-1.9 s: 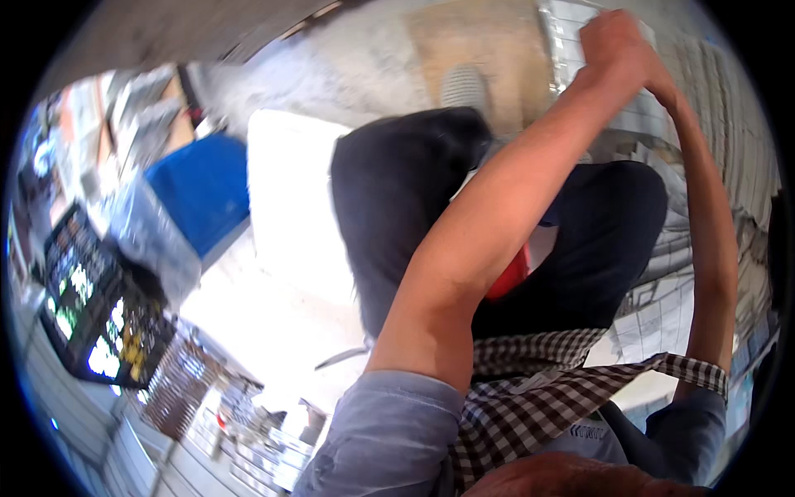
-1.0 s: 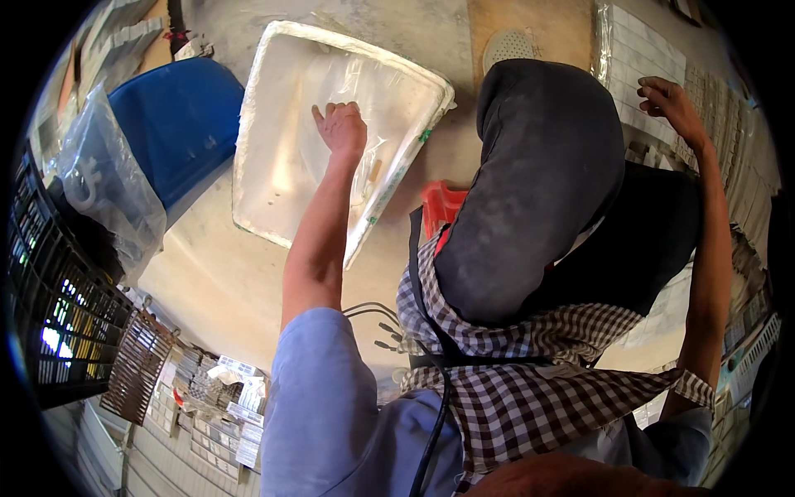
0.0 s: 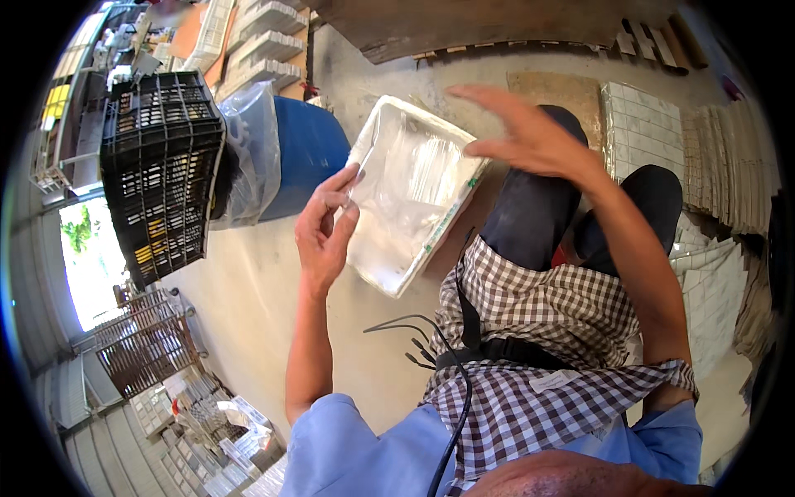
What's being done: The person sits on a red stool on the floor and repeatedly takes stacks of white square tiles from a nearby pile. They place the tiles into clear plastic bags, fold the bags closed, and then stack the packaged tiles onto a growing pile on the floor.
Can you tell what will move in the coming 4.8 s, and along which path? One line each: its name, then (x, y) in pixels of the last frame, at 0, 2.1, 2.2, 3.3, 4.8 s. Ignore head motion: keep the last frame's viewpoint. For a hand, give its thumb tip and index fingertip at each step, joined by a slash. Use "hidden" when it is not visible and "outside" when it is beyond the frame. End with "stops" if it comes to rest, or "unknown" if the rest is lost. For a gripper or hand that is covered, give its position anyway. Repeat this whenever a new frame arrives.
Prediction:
clear plastic sheet: (404, 180) (666, 53) (689, 63) (669, 179) (639, 141)
left hand: (356, 206)/(353, 203) (620, 3)/outside (637, 15)/(631, 6) (631, 160)/(629, 163) (614, 105)/(607, 106)

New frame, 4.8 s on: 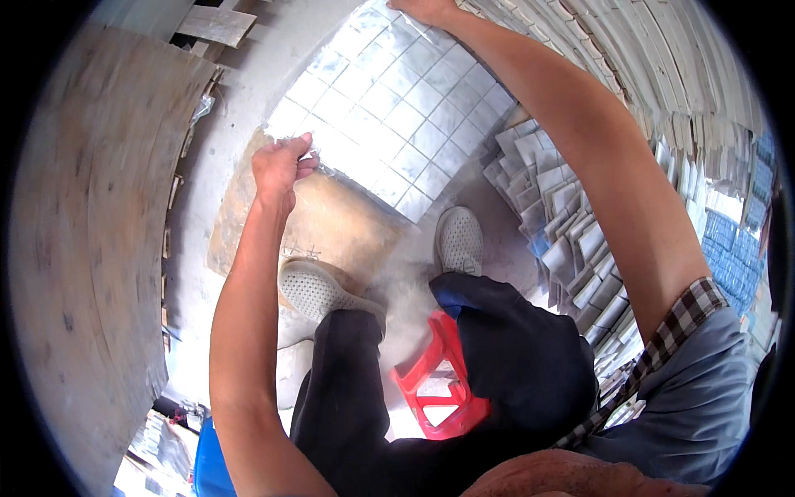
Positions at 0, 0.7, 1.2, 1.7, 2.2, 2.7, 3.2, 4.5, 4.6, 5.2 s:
white marble mosaic tile sheet: (638, 301) (638, 301) (638, 301) (610, 224) (639, 244) (716, 340) hidden (421, 100) (416, 97) (408, 105)
left hand: (308, 133)/(303, 141) (291, 133)/(285, 148) (272, 131)/(243, 152) (321, 221)/(293, 195) (491, 264)/(468, 231) (587, 282)/(593, 236) (632, 343)/(623, 254) (410, 160)/(398, 158) (408, 157)/(397, 155) (415, 166)/(399, 171)
right hand: (392, 2)/outside (388, 6)/outside (551, 169)/(541, 137) (683, 172)/(667, 175) (703, 201)/(695, 189) unknown

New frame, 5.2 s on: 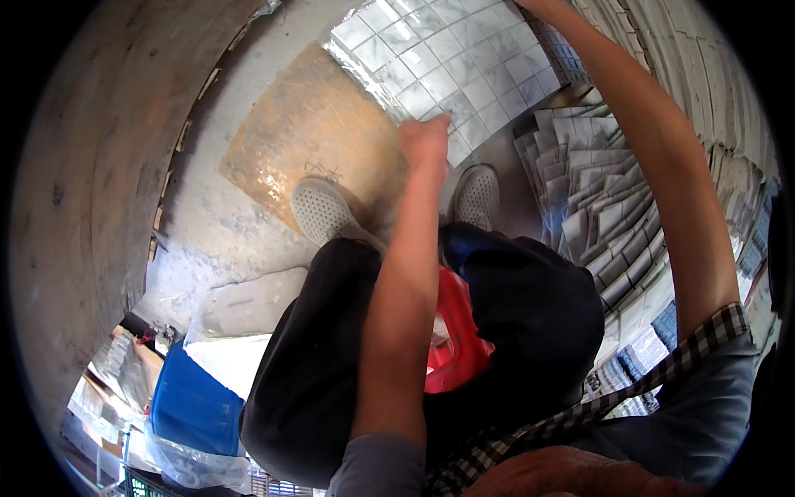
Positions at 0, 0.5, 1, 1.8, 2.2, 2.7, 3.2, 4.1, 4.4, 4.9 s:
clear plastic sheet: hidden hidden hidden hidden hidden hidden hidden (283, 479) outside outside
left hand: (448, 115)/(430, 122) (431, 120)/(416, 119) (431, 113)/(420, 116) (238, 355)/(223, 348) (313, 320)/(295, 329) (303, 334)/(299, 334) (306, 358)/(302, 356) outside outside outside
right hand: outside (507, 15)/(515, 6) (511, 11)/(526, 4) (420, 214)/(387, 201) (417, 182)/(381, 164) (414, 197)/(387, 185) (400, 189)/(391, 181) (396, 208)/(367, 182) outside outside

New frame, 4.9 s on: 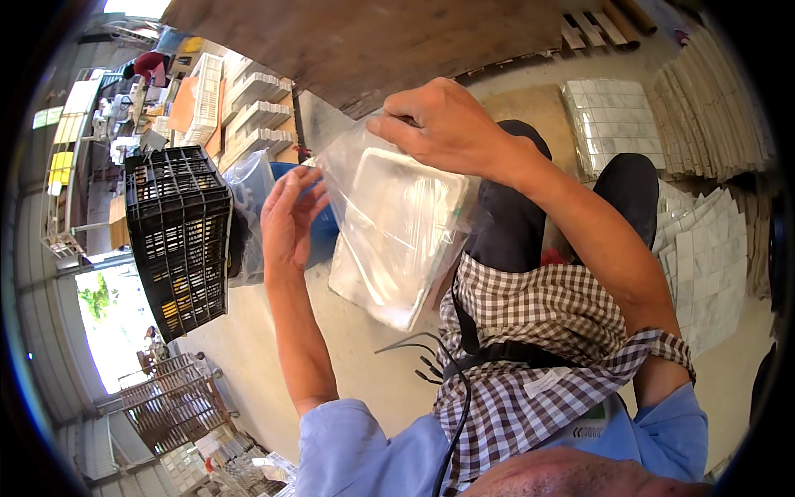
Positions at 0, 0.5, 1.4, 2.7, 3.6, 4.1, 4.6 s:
clear plastic sheet: (397, 217) (462, 173) (633, 131) (619, 151) (608, 137) (607, 137) (614, 127)
left hand: (293, 178)/(304, 168) (394, 117)/(391, 100) (599, 99)/(597, 98) (586, 120)/(582, 123) (575, 97)/(569, 102) (574, 100)/(564, 104) (570, 94)/(548, 88)
right hand: (379, 130)/(395, 131) (450, 80)/(481, 87) (684, 126)/(684, 126) (656, 115)/(658, 117) (647, 92)/(648, 88) (640, 87)/(645, 85) (643, 101)/(642, 102)

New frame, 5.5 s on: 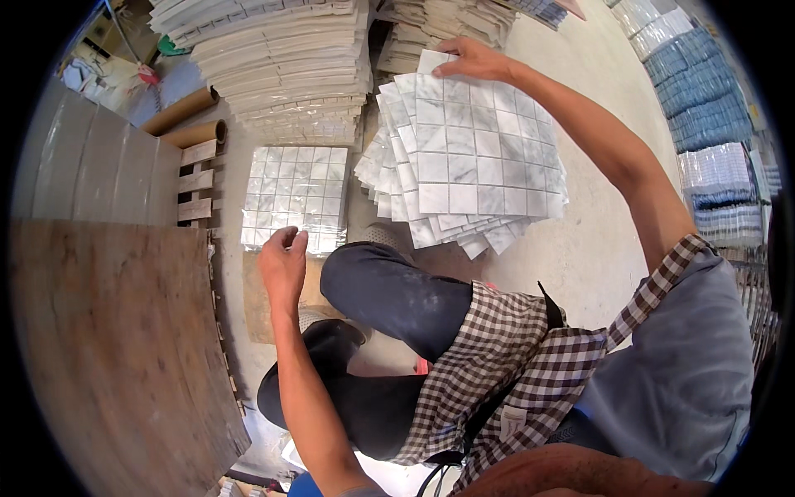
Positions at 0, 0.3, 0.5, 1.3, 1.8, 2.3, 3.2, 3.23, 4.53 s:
white marble mosaic tile sheet: (484, 143) (493, 138) (508, 148) (249, 215) (281, 188) (291, 191) (304, 199) (303, 199) (308, 194)
left hand: (301, 233)/(292, 229) (314, 219)/(304, 212) (327, 217)/(318, 208) (293, 209)/(290, 209) (325, 221)/(327, 229) (331, 223)/(333, 231) (332, 225)/(333, 233) (332, 224)/(334, 232) (326, 234)/(322, 237)
right hand: (436, 73)/(434, 61) (456, 75)/(454, 65) (499, 75)/(501, 63) outside (238, 139)/(236, 135) (251, 152)/(258, 143) (273, 132)/(278, 127) (278, 128)/(282, 125) (331, 138)/(335, 125)

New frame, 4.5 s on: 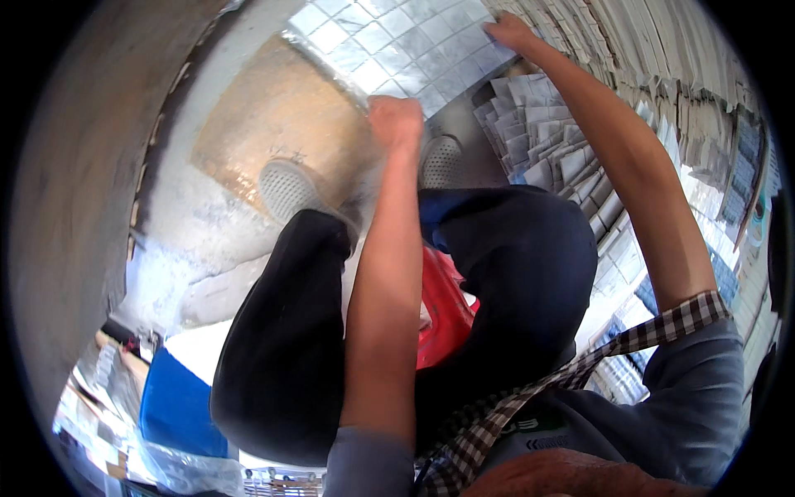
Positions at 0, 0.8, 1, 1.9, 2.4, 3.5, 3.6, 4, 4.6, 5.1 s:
white marble mosaic tile sheet: (404, 43) (433, 178) stops
clear plastic sheet: hidden (269, 393) (269, 393) (262, 343) (266, 334) (279, 402) (281, 406) (294, 443) outside hidden
left hand: (396, 105)/(380, 101) (179, 409)/(169, 395) (273, 348)/(255, 351) (273, 332)/(271, 334) (279, 333)/(267, 335) (275, 375)/(274, 384) (272, 381)/(273, 390) (273, 417)/(275, 425) (256, 474)/(261, 480) outside
right hand: (479, 21)/(490, 16) (393, 149)/(385, 130) (388, 88)/(381, 69) (396, 124)/(400, 110) (394, 124)/(396, 110) (380, 114)/(372, 99) (379, 109)/(372, 95) (366, 110)/(357, 100) (350, 101)/(346, 98) (328, 488)/outside

